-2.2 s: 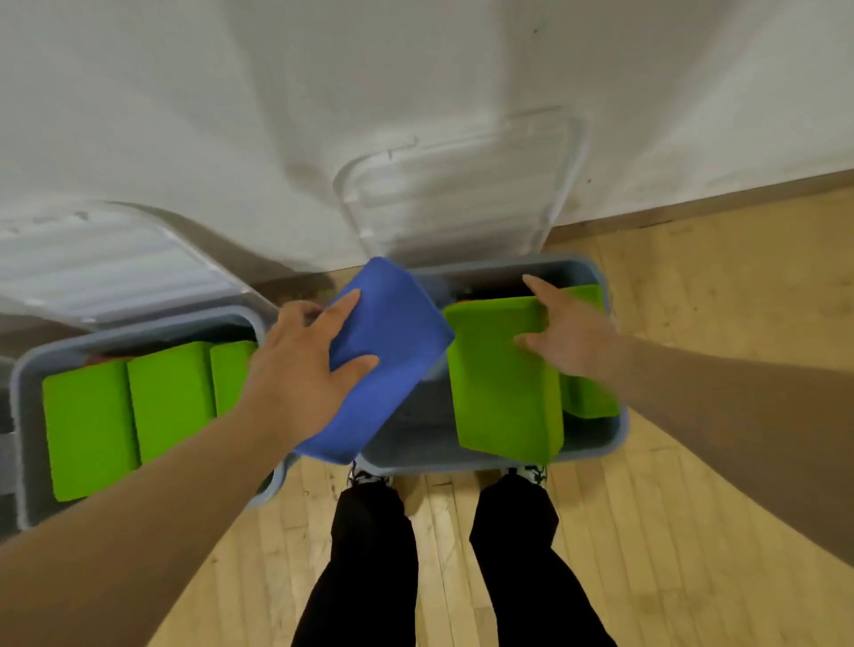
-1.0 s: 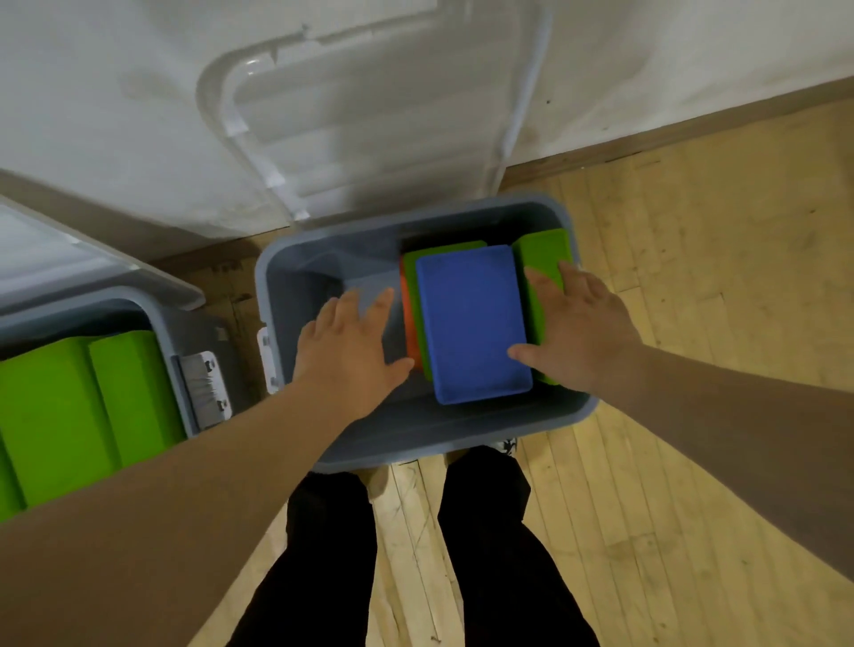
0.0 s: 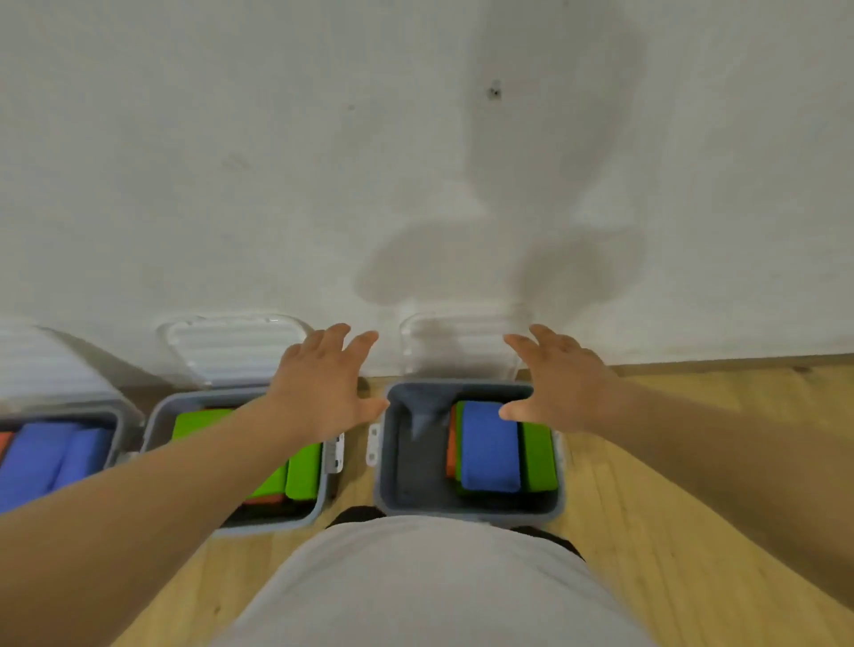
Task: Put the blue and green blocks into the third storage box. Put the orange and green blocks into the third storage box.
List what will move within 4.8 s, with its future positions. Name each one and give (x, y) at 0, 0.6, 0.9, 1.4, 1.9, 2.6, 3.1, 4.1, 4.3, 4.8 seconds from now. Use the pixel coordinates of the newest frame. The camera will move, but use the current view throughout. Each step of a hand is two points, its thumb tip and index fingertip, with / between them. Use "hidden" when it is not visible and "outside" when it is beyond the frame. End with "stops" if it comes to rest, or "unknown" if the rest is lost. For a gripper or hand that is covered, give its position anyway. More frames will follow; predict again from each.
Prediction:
left hand: (390, 395)/(373, 325) outside outside unknown
right hand: (497, 410)/(505, 329) (439, 614)/(371, 528) outside unknown

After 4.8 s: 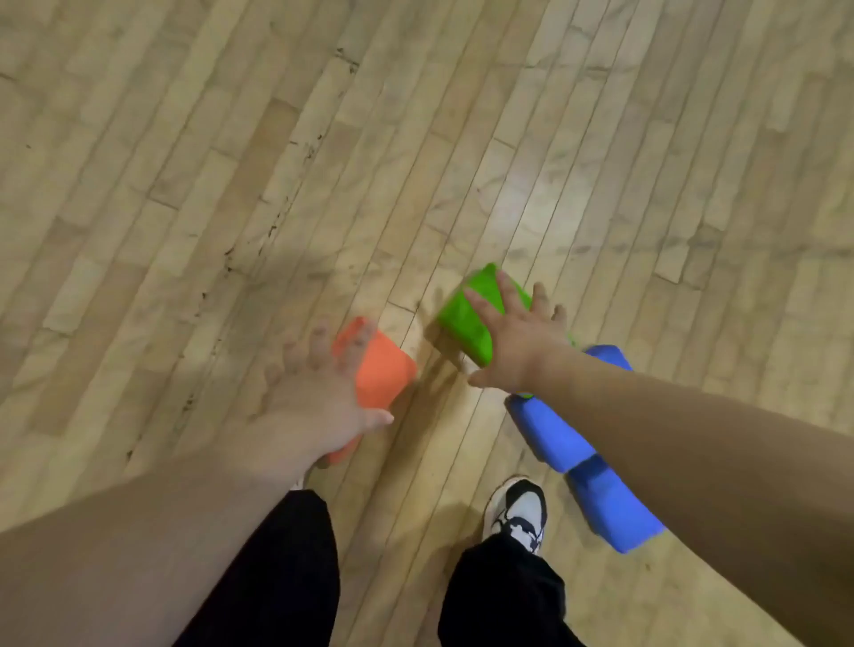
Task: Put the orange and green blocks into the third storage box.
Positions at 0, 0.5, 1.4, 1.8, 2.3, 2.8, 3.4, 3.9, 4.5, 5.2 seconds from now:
orange foam block: (358, 384) (346, 390) outside hidden hidden hidden hidden hidden hidden hidden
green foam block: (494, 320) (500, 329) outside hidden hidden hidden hidden hidden hidden hidden
left hand: (398, 407)/(364, 316) (399, 400)/(384, 325) outside unknown
right hand: (465, 380)/(466, 284) (454, 350)/(451, 289) outside unknown

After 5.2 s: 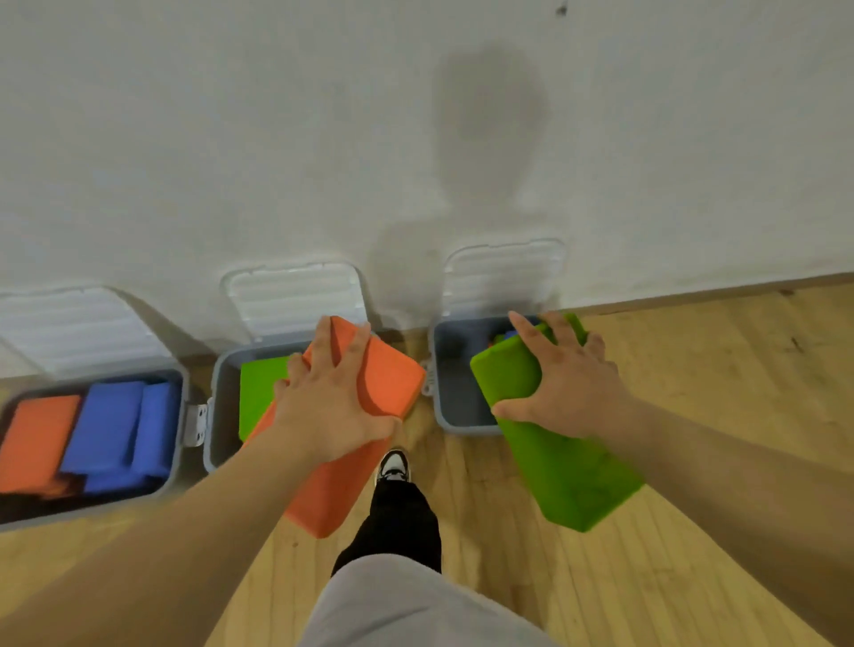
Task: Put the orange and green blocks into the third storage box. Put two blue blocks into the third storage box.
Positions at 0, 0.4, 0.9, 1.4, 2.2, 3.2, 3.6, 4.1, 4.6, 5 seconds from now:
orange foam block: (342, 420) (356, 356) (385, 395) (423, 376) (473, 387) (473, 387) (473, 387) hidden hidden hidden
green foam block: (556, 420) (502, 339) (463, 362) (463, 362) hidden hidden hidden hidden hidden hidden
left hand: (403, 420)/(365, 319) (402, 330)/(384, 271) (419, 367)/(397, 327) (449, 340)/(415, 311) (461, 382)/(451, 347) (389, 560)/(298, 564) outside unknown
right hand: (494, 408)/(517, 309) (462, 311)/(490, 267) (440, 355)/(458, 324) (443, 373)/(453, 339) (491, 379)/(499, 352) (432, 449)/(368, 405) outside unknown

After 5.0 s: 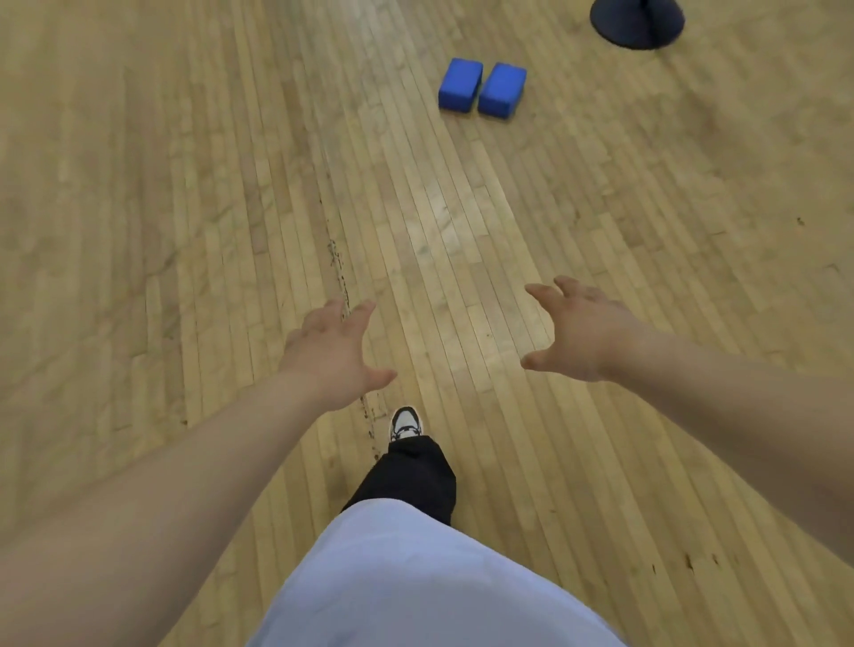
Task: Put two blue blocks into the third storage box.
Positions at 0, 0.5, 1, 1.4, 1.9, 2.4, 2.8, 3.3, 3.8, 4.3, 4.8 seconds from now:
blue foam block: (460, 84) (460, 84) (460, 84) (460, 84) (460, 84) (460, 84) (460, 83) (472, 62) (555, 2) outside outside
blue foam block: (502, 89) (502, 89) (502, 89) (502, 89) (502, 89) (502, 89) (501, 94) (509, 82) (581, 45) (607, 0) outside
left hand: (398, 367)/(366, 294) (375, 169)/(358, 118) (427, 35)/(405, 1) outside outside (474, 52)/(476, 32) (470, 72)/(476, 61) (478, 51)/(489, 44) outside outside outside
right hand: (516, 361)/(529, 278) (472, 157)/(487, 104) (505, 13)/outside outside outside (500, 50)/(505, 29) (496, 79)/(503, 62) (507, 60)/(509, 53) (589, 12)/(614, 8) outside outside

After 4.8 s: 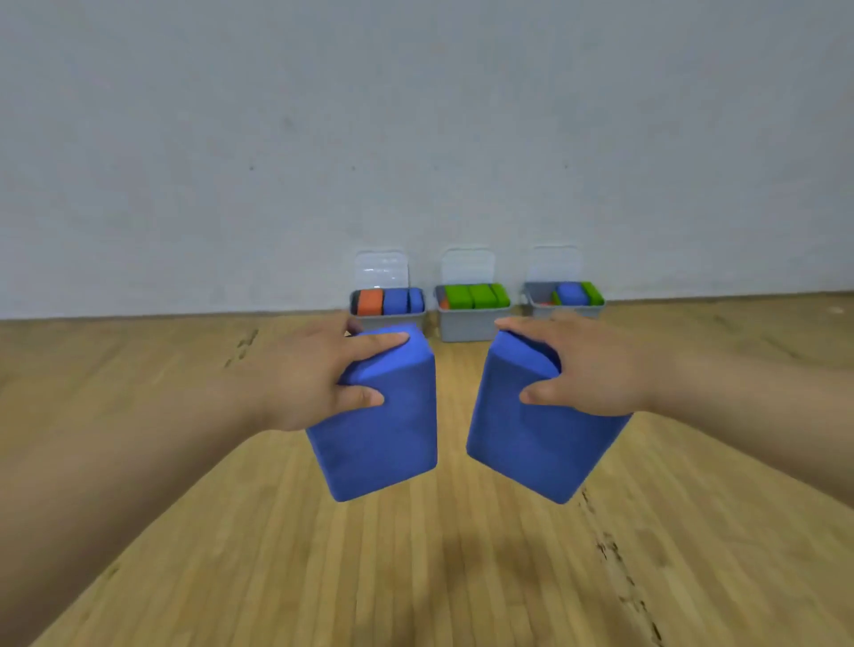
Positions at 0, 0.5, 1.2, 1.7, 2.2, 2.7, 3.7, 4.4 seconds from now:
blue foam block: (376, 412) (391, 214) (507, 179) (560, 171) (587, 167) (567, 188) (536, 261) (553, 270)
blue foam block: (544, 414) (497, 254) (580, 199) (622, 191) (639, 186) (612, 204) (550, 289) hidden
left hand: (381, 390)/(405, 330) (400, 196)/(425, 163) (513, 166)/(526, 147) (566, 162)/(579, 148) (589, 164)/(598, 153) (565, 187)/(562, 181) (530, 260)/(529, 254) (548, 270)/(543, 264)
right hand: (519, 390)/(495, 312) (484, 215)/(490, 166) (569, 176)/(569, 147) (616, 173)/(616, 150) (634, 171)/(635, 153) (609, 190)/(602, 181) (551, 271)/(547, 265) (553, 279)/(556, 271)

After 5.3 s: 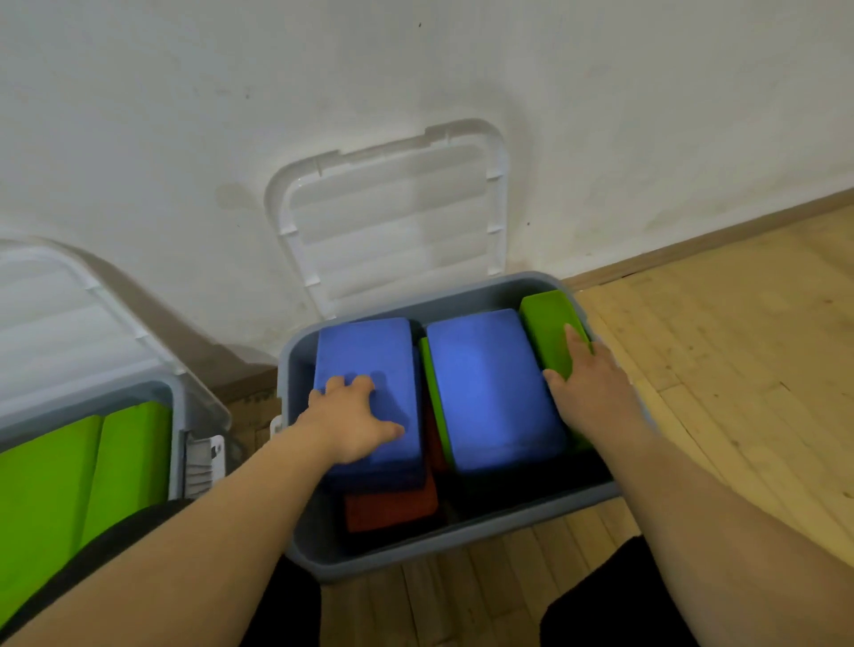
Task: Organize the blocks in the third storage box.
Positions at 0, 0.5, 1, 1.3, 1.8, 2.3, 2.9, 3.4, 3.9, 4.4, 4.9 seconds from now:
blue foam block: (494, 390) (494, 390) (494, 390) (494, 390) (462, 389) (470, 387) (468, 381) (458, 382) stops
green foam block: (435, 400) (435, 400) (435, 400) (435, 400) (435, 400) (435, 400) (509, 366) (501, 376) stops
green foam block: (560, 354) (517, 276) (442, 329) (389, 342) (377, 335) (396, 337) (393, 332) (382, 330) stops
blue foam block: (368, 398) (344, 400) stops
left hand: (399, 429)/(370, 382) (449, 378)/(409, 314) (433, 374)/(404, 308) (412, 374)/(368, 314) (414, 378)/(368, 309) (447, 379)/(401, 314) (445, 372)/(413, 306) (432, 359)/(409, 302) stops
right hand: (547, 367)/(573, 324) (530, 325)/(568, 261) (481, 349)/(497, 298) (445, 374)/(448, 324) (468, 393)/(494, 332) (501, 367)/(515, 335) (484, 356)/(499, 333) (500, 345)/(504, 333) (535, 438)/(535, 377) (541, 419)/(548, 358) (534, 345)/(540, 329)

